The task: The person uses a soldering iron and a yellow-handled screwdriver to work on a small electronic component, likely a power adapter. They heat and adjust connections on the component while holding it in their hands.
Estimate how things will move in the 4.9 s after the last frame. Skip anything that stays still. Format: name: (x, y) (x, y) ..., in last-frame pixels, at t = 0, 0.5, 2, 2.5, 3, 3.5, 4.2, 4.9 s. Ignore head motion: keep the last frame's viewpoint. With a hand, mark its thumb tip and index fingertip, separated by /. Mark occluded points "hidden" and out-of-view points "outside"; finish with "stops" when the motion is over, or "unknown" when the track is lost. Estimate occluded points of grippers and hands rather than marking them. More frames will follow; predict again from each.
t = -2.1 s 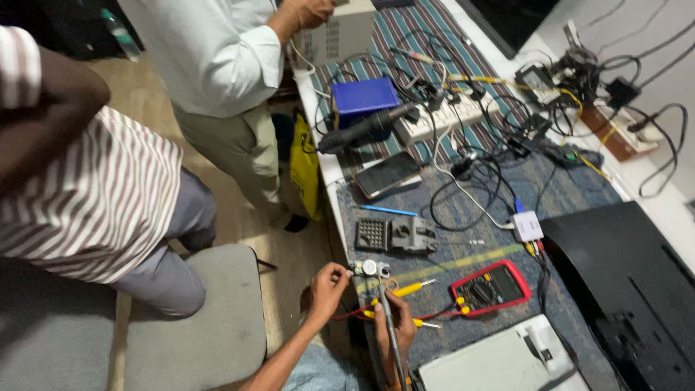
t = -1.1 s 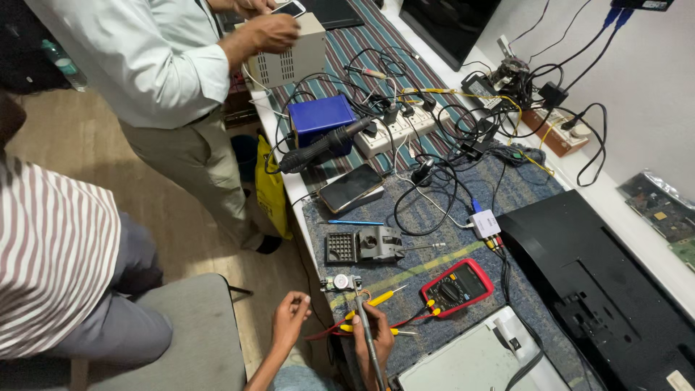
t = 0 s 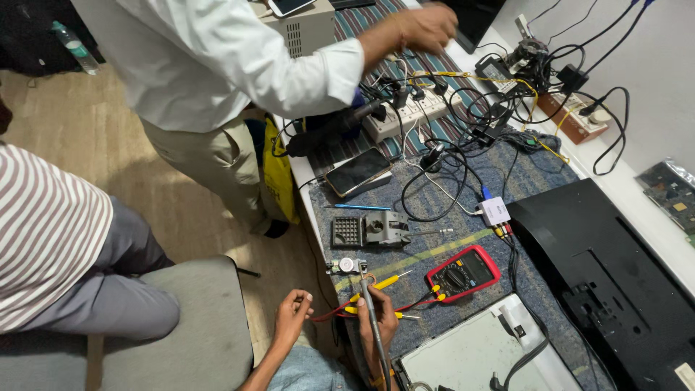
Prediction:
left hand: (311, 293)/(312, 296) (313, 286)/(312, 282) (327, 269)/(324, 270) (329, 271)/(323, 270) (328, 269)/(325, 266) (330, 269)/(326, 267) stops

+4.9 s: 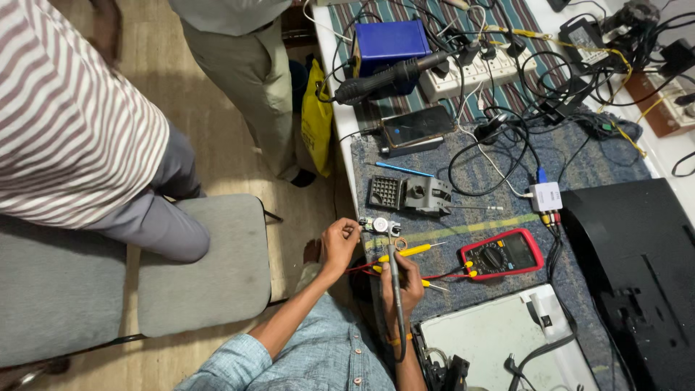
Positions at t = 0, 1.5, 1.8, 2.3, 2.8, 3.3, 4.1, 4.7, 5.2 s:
gray soldering iron: (394, 275) (382, 274) (382, 273) (381, 273) (381, 274) (380, 275) (380, 277) stops
left hand: (360, 225)/(358, 227) (362, 230)/(361, 227) (362, 230)/(361, 227) (361, 231)/(361, 228) (362, 231)/(361, 228) (361, 232)/(361, 229) (360, 235)/(359, 232) (328, 244)/(327, 243) (313, 251)/(312, 248)
right hand: (387, 263)/(396, 253) (375, 264)/(383, 256) (374, 264)/(382, 256) (374, 264)/(382, 256) (374, 264)/(381, 257) (374, 267)/(380, 258) (374, 267)/(381, 260) (373, 268)/(382, 260) (368, 270)/(375, 261)

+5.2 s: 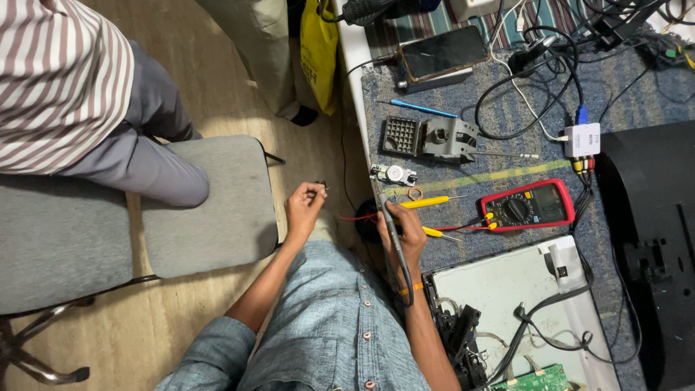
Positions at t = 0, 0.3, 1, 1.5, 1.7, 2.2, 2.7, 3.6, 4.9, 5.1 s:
gray soldering iron: (389, 222) (371, 224) (367, 232) (396, 236) (404, 239) (409, 240) (410, 241) (415, 245) (448, 272) (411, 249)
yellow-handled screwdriver: (428, 230) (428, 230) (428, 230) (428, 230) (428, 230) (428, 230) (428, 230) (428, 230) (404, 221) (358, 208)
small black electronic component with white disc: (395, 174) (395, 174) (395, 174) (395, 174) (395, 174) (395, 174) (397, 180) (395, 197) (406, 191) (406, 191)
left hand: (324, 190)/(323, 188) (302, 199)/(302, 198) (297, 201)/(295, 202) (354, 154)/(350, 153) (364, 135)/(361, 134) (363, 148)/(362, 137) (375, 192)/(373, 172) (385, 221)/(374, 205) (372, 237)/(372, 224) (335, 223)/(332, 216)
right hand: (382, 213)/(389, 205) (362, 216)/(368, 208) (358, 223)/(362, 215) (389, 227)/(398, 222) (398, 230)/(407, 222) (402, 230)/(412, 223) (404, 230)/(415, 223) (407, 233)/(417, 227) (435, 253)/(443, 250) (401, 226)/(417, 223)

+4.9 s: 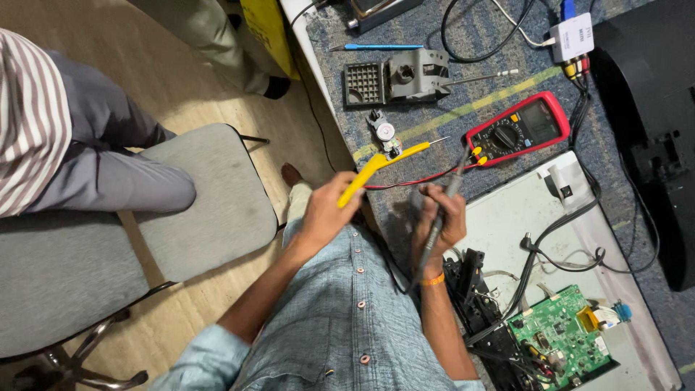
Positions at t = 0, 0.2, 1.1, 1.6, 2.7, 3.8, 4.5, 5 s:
gray soldering iron: (441, 212) (400, 196) (418, 194) (421, 206) (406, 216) (415, 217) stops
yellow-handled screwdriver: (359, 182) (309, 181) (317, 156) (302, 182) (331, 183) (314, 174) (304, 185) (304, 183)
small black electronic component with white disc: (384, 133) (384, 133) (369, 166) (360, 183) (363, 188) (357, 183) (357, 189) (357, 193)
left hand: (358, 193)/(354, 179) (316, 188)/(312, 182) (357, 159)/(357, 164) (350, 190)/(342, 184) (338, 179)/(348, 189) (339, 184)/(347, 178) (353, 204)/(340, 183) (346, 198)/(342, 188)
right hand: (424, 195)/(431, 190) (386, 173)/(401, 166) (385, 186)/(412, 179) (388, 202)/(418, 196) (370, 209)/(399, 203) (389, 206)/(408, 202) (391, 202)/(404, 196) (382, 214)/(402, 204)

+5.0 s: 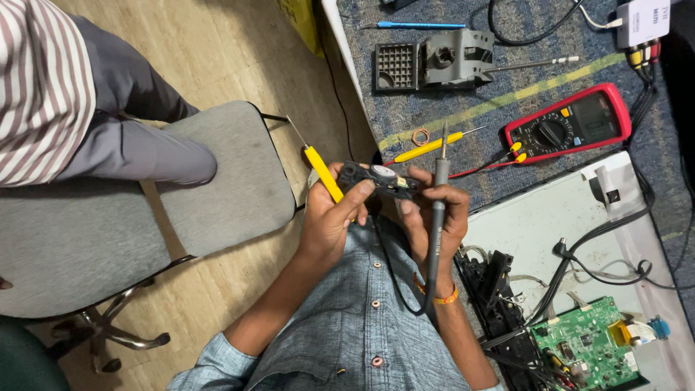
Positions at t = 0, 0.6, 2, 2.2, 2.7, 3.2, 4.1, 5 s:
gray soldering iron: (439, 210) (443, 202) (440, 198) (442, 198) (445, 198) (447, 193) (433, 178) (423, 210)
yellow-handled screwdriver: (323, 173) (348, 185) (369, 198) (369, 196) (365, 190) (361, 190) (363, 161) (365, 161)
small black electronic component with white disc: (380, 180) (403, 163) (411, 157) (411, 157) (404, 162) (400, 161) (397, 125) (397, 125)
left hand: (367, 186)/(364, 174) (351, 193)/(351, 158) (368, 221)/(382, 185) (365, 220)/(383, 187) (350, 209)/(377, 181) (352, 201)/(372, 177) (356, 175)/(372, 154) (361, 174)/(376, 154)
right hand: (406, 205)/(429, 194) (408, 187)/(439, 185) (407, 182)/(437, 180) (408, 182)/(439, 181) (410, 187)/(440, 180) (409, 184)/(440, 176) (418, 160)/(429, 150) (413, 193)/(425, 186)

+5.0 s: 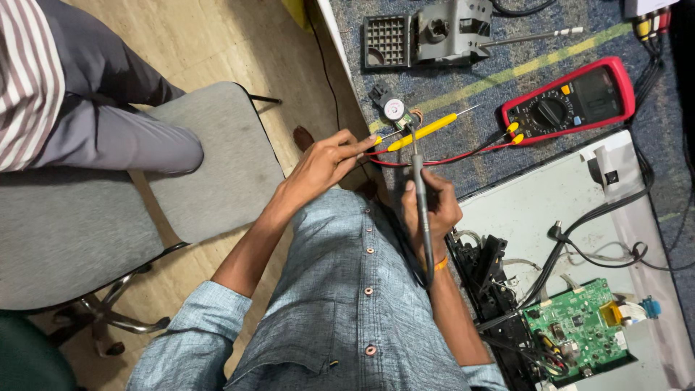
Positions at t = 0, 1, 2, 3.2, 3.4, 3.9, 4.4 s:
gray soldering iron: (421, 198) (408, 195) (420, 199) (421, 197) (422, 197) (435, 195) (445, 197)
yellow-handled screwdriver: (363, 147) (364, 147) (360, 155) (371, 154) (373, 159) (349, 123) (362, 54)
left hand: (358, 160)/(374, 139) (359, 158)/(374, 139) (358, 164)/(371, 141) (364, 168)/(379, 144) (366, 170)/(381, 149) (350, 128)/(348, 106) (363, 71)/(362, 54)
right hand: (411, 181)/(424, 173) (400, 179)/(411, 171) (412, 185)/(425, 178) (412, 182)/(426, 175) (413, 183)/(426, 176) (425, 180)/(436, 172) (434, 181)/(444, 174)

